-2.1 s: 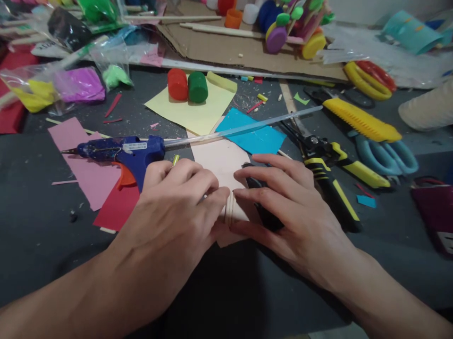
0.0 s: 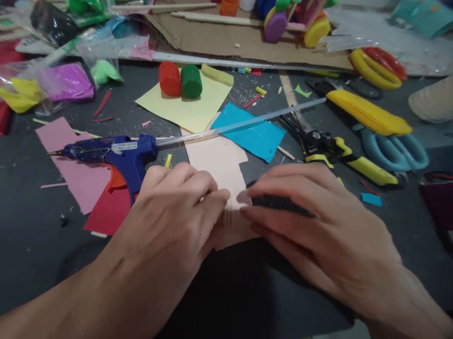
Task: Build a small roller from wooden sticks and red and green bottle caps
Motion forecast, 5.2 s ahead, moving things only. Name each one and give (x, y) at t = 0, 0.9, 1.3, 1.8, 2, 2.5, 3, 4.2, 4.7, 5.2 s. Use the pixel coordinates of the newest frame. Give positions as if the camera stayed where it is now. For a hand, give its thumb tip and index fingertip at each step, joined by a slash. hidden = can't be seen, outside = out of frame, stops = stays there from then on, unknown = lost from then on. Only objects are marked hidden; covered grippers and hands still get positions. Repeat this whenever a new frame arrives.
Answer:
bundle of short wooden sticks: (227, 213) (229, 212) (229, 214) (244, 221) (258, 230) (281, 259) (272, 265) (271, 269) (237, 249) (256, 257)
left hand: (226, 214)/(224, 207) (228, 215)/(221, 214) (223, 216)/(225, 204) (211, 229)/(233, 200) (231, 246)/(237, 215) unknown
right hand: (254, 217)/(243, 217) (243, 222)/(236, 194) (227, 227)/(228, 195) (236, 235)/(248, 197) (243, 245)/(266, 205) (256, 277)/(282, 215) (259, 286)/(272, 223) (249, 303)/(264, 232) (236, 284)/(244, 228) (236, 283)/(247, 218)

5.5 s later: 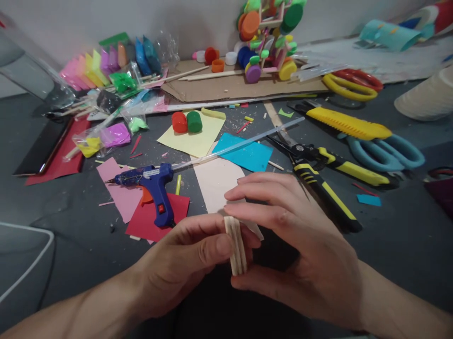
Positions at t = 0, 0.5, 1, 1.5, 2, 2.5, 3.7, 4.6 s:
bundle of short wooden sticks: (236, 246) (233, 246) (232, 249) (229, 233) (229, 235) (231, 234) (232, 235) (232, 239)
left hand: (241, 234)/(259, 238) (239, 230)/(240, 265) (242, 229)/(239, 260) (237, 235)/(240, 242) (236, 230)/(241, 253) (245, 234)/(237, 251) (241, 245)/(243, 255) (246, 248)/(242, 265)
right hand: (228, 276)/(226, 215) (224, 267)/(224, 221) (222, 258)/(225, 223) (223, 239)/(226, 213) (221, 253)/(222, 213) (222, 253)/(221, 218) (240, 224)/(242, 241) (235, 236)/(237, 233)

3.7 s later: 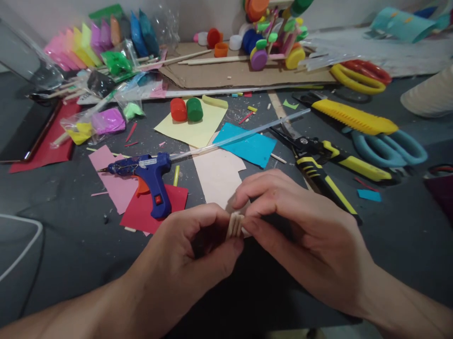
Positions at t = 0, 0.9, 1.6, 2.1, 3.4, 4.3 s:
left hand: (243, 238)/(244, 248) (248, 241)/(244, 258) (245, 244)/(233, 263) (244, 243)/(233, 263) (244, 246)/(231, 265) (245, 244)/(245, 263)
right hand: (243, 216)/(246, 234) (238, 228)/(240, 226) (239, 221)/(244, 233) (238, 222)/(244, 234) (244, 216)/(248, 240) (248, 202)/(255, 220)

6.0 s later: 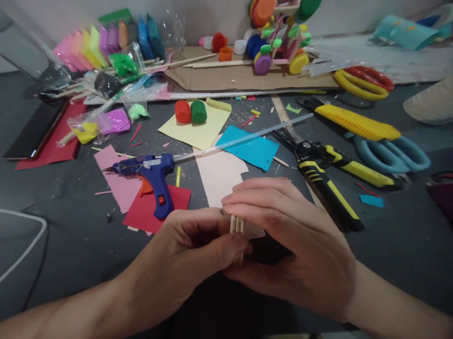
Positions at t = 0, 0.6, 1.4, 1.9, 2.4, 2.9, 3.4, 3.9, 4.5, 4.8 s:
left hand: (252, 237)/(236, 266) (250, 234)/(246, 264) (224, 236)/(215, 259) (222, 242)/(209, 266) (233, 242)/(232, 266) (237, 247)/(221, 273) (243, 226)/(238, 256) (244, 231)/(232, 259) (247, 233)/(234, 259) (251, 242)/(232, 260)
right hand: (223, 261)/(224, 218) (225, 274)/(227, 207) (247, 221)/(237, 221) (252, 209)/(252, 220) (260, 193)/(262, 205) (239, 233)/(242, 242) (224, 269)/(225, 207) (223, 254)/(221, 212) (225, 253)/(224, 210) (233, 252)/(225, 210)

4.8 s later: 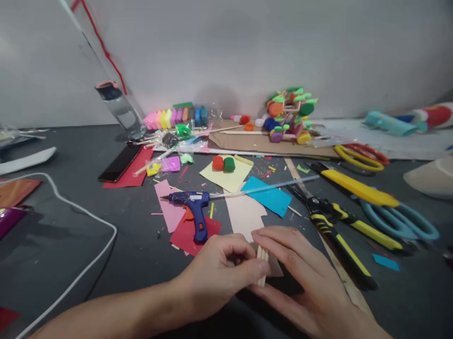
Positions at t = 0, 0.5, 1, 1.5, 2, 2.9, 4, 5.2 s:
bundle of short wooden sticks: (261, 265) (261, 252) (194, 193) (188, 194) (203, 220) (234, 251) (244, 229) hidden
red bottle-cap cylinder: (218, 164) (218, 164) (218, 164) (215, 160) (231, 247) (226, 251) (226, 251) (159, 194)
left hand: (271, 266)/(258, 279) (272, 260)/(264, 276) (195, 196)/(201, 201) (185, 199)/(196, 200) (198, 222)/(205, 224) (223, 245)/(222, 262) (199, 223)/(201, 229) (171, 201)/(155, 182)
right hand: (257, 276)/(254, 242) (270, 266)/(260, 242) (244, 200)/(242, 184) (210, 165)/(210, 155) (234, 259)/(227, 236) (230, 251)/(234, 263) (248, 231)/(250, 244) (191, 219)/(206, 220)

